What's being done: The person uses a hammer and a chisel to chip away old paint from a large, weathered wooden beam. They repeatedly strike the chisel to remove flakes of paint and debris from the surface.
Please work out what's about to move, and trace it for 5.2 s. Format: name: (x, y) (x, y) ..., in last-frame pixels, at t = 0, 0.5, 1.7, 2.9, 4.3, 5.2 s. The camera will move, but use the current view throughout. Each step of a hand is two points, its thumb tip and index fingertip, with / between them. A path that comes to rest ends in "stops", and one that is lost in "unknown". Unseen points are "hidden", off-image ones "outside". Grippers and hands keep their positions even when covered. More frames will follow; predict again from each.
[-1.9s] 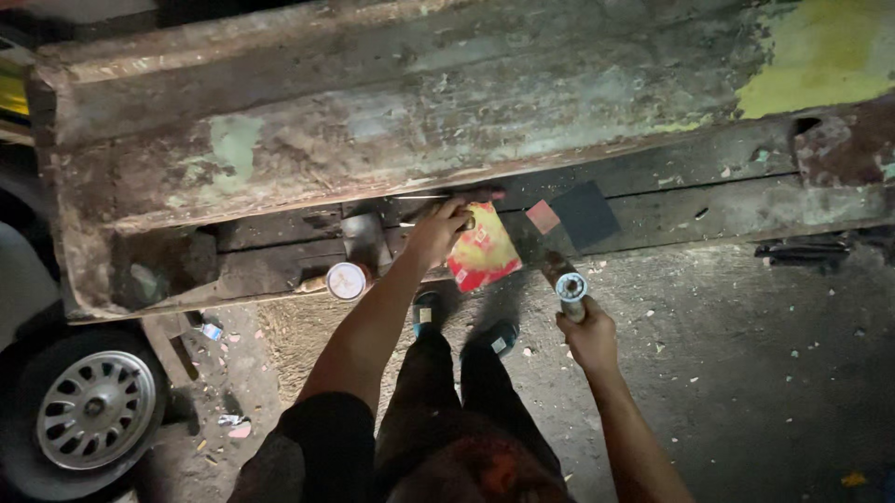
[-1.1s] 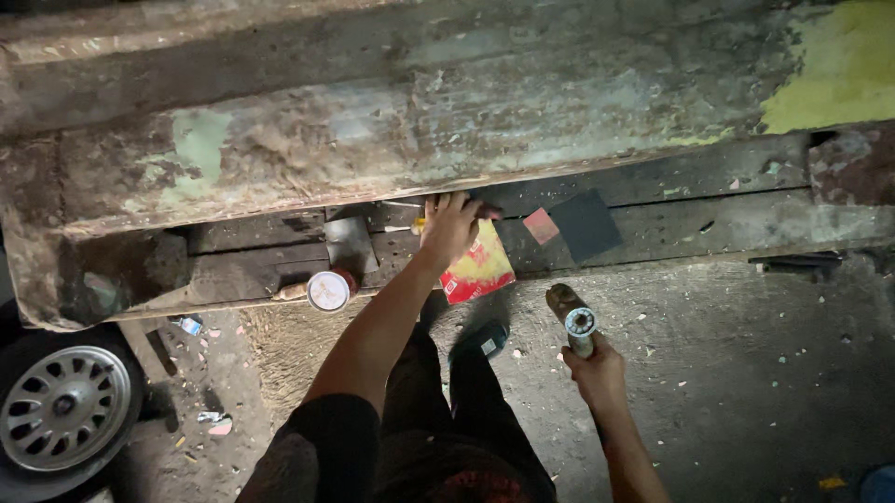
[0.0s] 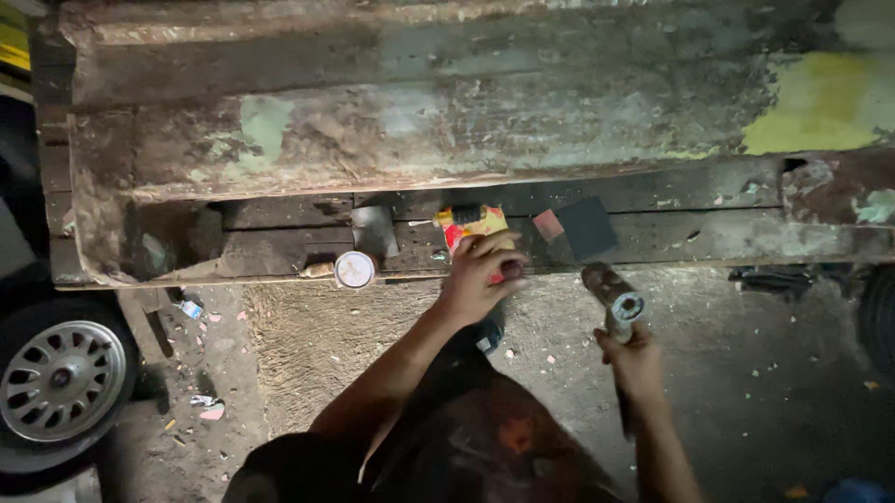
metal hammer with dark handle: (620, 324) (648, 304) (624, 254) (623, 272) (611, 269) (605, 272)
chisel with dark red handle: (505, 256) (503, 241) (503, 256) (496, 228) (473, 229) (462, 223)
left hand: (518, 283)/(516, 262) (523, 251)/(519, 234) (523, 288)/(519, 264) (501, 258)/(504, 242) (480, 277)/(480, 262) (488, 244)/(486, 240)
right hand: (599, 333)/(607, 331) (624, 310)/(634, 308) (602, 266)/(610, 260) (597, 282)/(611, 282) (586, 281)/(598, 282) (578, 285)/(589, 284)

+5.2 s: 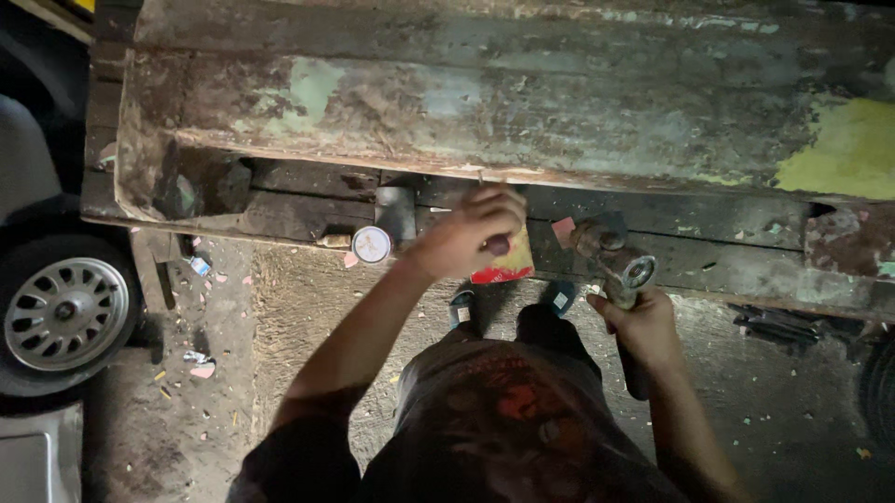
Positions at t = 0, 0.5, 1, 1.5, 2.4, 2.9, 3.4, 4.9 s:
metal hammer with dark handle: (621, 291) (621, 293) (624, 294) (627, 294) (656, 297) (685, 277) (668, 280) (631, 264)
chisel with dark red handle: (491, 215) (509, 232) (512, 227) (513, 226) (546, 191) (558, 184) (515, 216) (473, 267)
left hand: (512, 242)/(511, 236) (565, 284)/(536, 279) (562, 264)/(535, 264) (563, 262)/(535, 264) (580, 225)/(583, 202) (602, 204)/(600, 181) (560, 217)/(538, 219) (518, 267)/(497, 272)
right hand: (592, 299)/(603, 300) (594, 302)/(607, 308) (596, 306)/(610, 306) (600, 307)/(613, 306) (629, 322)/(647, 313) (648, 288)/(657, 286) (635, 298)/(645, 294) (611, 284)/(620, 279)

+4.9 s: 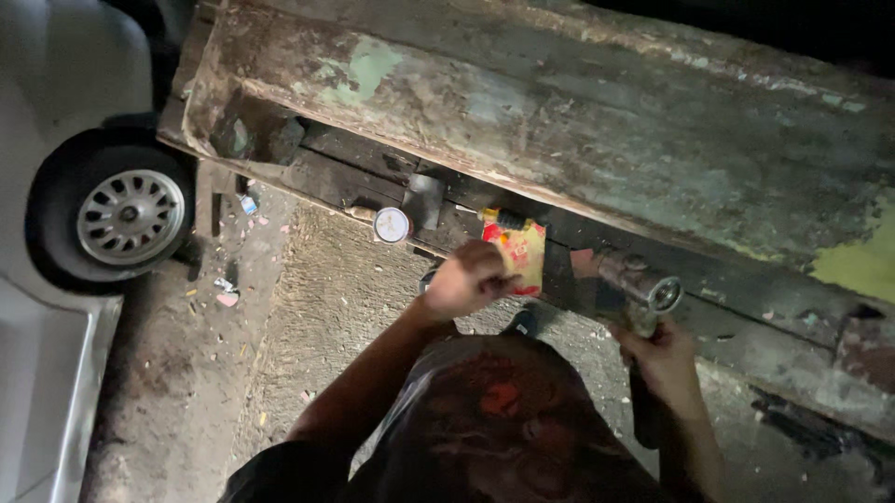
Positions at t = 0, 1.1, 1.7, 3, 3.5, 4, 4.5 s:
metal hammer with dark handle: (640, 313) (577, 353) (602, 336) (597, 343) (579, 316) (606, 319) (558, 288)
chisel with dark red handle: (480, 272) (514, 239) (513, 233) (519, 235) (524, 224) (459, 214) (414, 183)
left hand: (523, 285)/(500, 283) (532, 279)/(533, 264) (529, 272)/(531, 256) (537, 274)/(541, 260) (544, 255)/(542, 245) (486, 250)/(484, 233) (441, 226)/(435, 209)
right hand: (613, 327)/(624, 325) (572, 347)/(577, 337) (575, 354)/(580, 352) (574, 356)/(590, 345) (573, 342)/(594, 335) (577, 331)/(584, 325) (533, 309)/(538, 298)

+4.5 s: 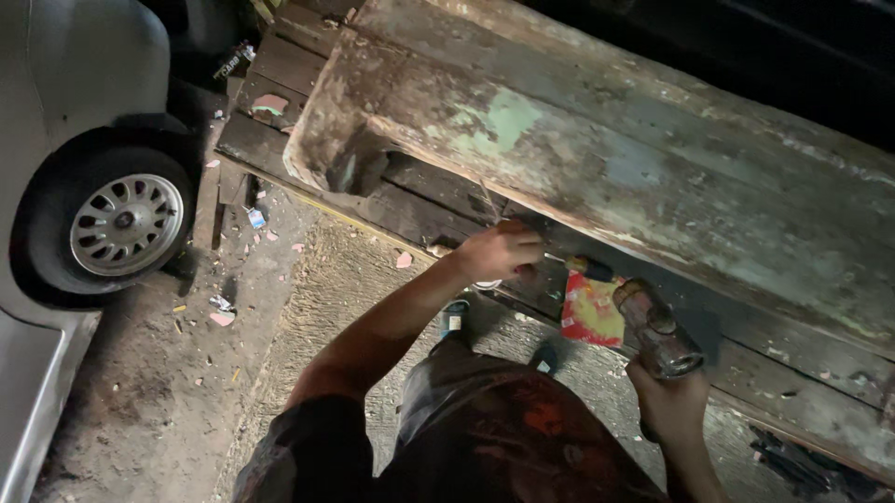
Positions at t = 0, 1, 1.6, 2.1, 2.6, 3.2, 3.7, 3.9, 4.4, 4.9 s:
metal hammer with dark handle: (660, 347) (572, 318) (542, 300) (576, 326) (591, 354) (531, 394) (555, 353) (571, 355) (576, 367) (544, 348)
chisel with dark red handle: (506, 229) (501, 227) (486, 215) (497, 222) (507, 236) (496, 239) (489, 245) (490, 244) (495, 247) (495, 236)
left hand: (529, 273)/(529, 257) (520, 265)/(524, 249) (513, 252)/(511, 235) (517, 255)/(521, 239) (523, 278)/(537, 269) (509, 287)/(513, 281) (488, 290)/(499, 287) (497, 288)/(505, 287) (505, 295)/(511, 288) (512, 283)/(516, 278)
right hand: (632, 365)/(637, 355) (551, 334)/(556, 290) (539, 322)/(557, 304) (560, 350)/(565, 334) (562, 369)/(574, 357) (510, 359)/(522, 343) (527, 361)/(533, 362) (539, 357)/(543, 360) (542, 368)/(554, 367) (521, 357)/(524, 366)

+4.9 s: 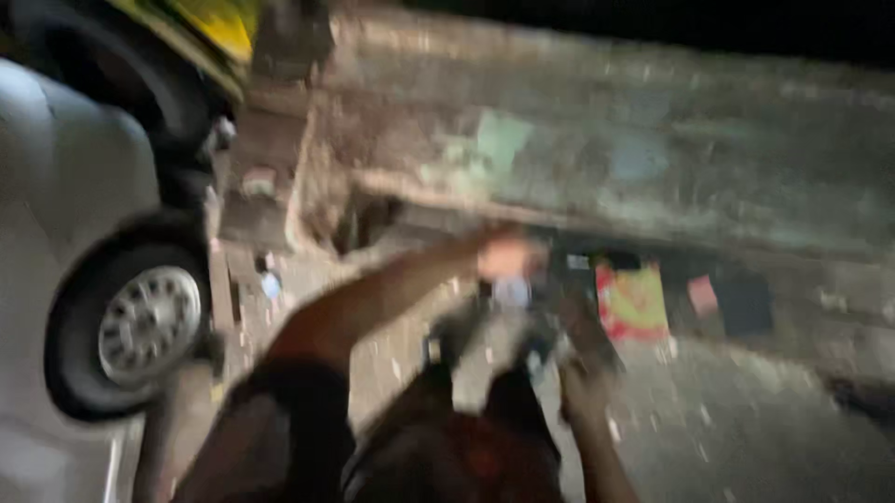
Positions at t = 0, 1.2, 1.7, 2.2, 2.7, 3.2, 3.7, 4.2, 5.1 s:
metal hammer with dark handle: (587, 349) (588, 399) (604, 380) (593, 381) (576, 399) (558, 398) (582, 371) (607, 319) (586, 285)
chisel with dark red handle: (510, 251) (511, 253) (511, 276) (497, 278) (495, 272) (501, 270) (486, 275) (458, 258) (431, 258)
left hand: (540, 294)/(543, 288) (531, 299)/(541, 287) (524, 326)/(526, 322) (501, 320)/(504, 320) (504, 327)/(504, 323) (509, 321)/(509, 315) (507, 323)/(519, 319) (493, 278)/(493, 268) (473, 271)/(469, 265)
right hand: (566, 364)/(572, 371) (581, 369)/(587, 343) (580, 385)/(593, 374) (572, 390)/(591, 375) (572, 400)/(580, 387) (563, 397)/(561, 374) (582, 377)/(589, 356) (606, 333)/(616, 311) (579, 309)/(589, 280)

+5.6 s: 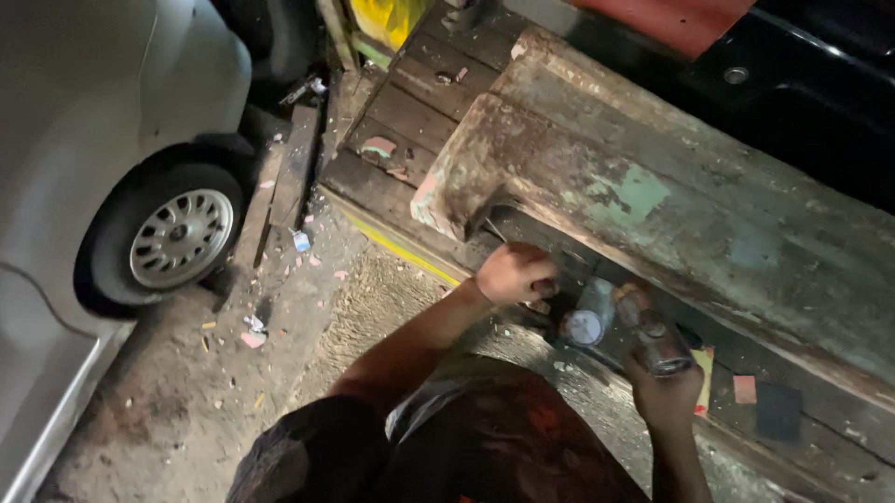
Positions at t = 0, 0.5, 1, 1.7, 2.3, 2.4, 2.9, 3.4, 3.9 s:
metal hammer with dark handle: (654, 340) (640, 340) (644, 328) (623, 306) (555, 294) (537, 294) (502, 256) (466, 252) (444, 207)
chisel with dark red handle: (517, 258) (470, 258) (463, 230) (448, 233) (407, 179) (406, 172) (408, 173) (395, 212) (348, 156)
left hand: (551, 287)/(550, 275) (507, 268)/(485, 274) (495, 245)/(498, 222) (474, 252)/(467, 247) (426, 193)/(419, 192) (428, 181)/(418, 180) (428, 183)/(419, 182) (401, 222)/(403, 205) (356, 167)/(356, 148)
right hand: (630, 357)/(641, 342) (610, 350)/(627, 330) (620, 344)/(631, 329) (600, 321)/(612, 315) (527, 305)/(541, 288) (512, 298)/(524, 293) (481, 272)/(492, 260) (452, 266)/(452, 268) (423, 217)/(436, 209)

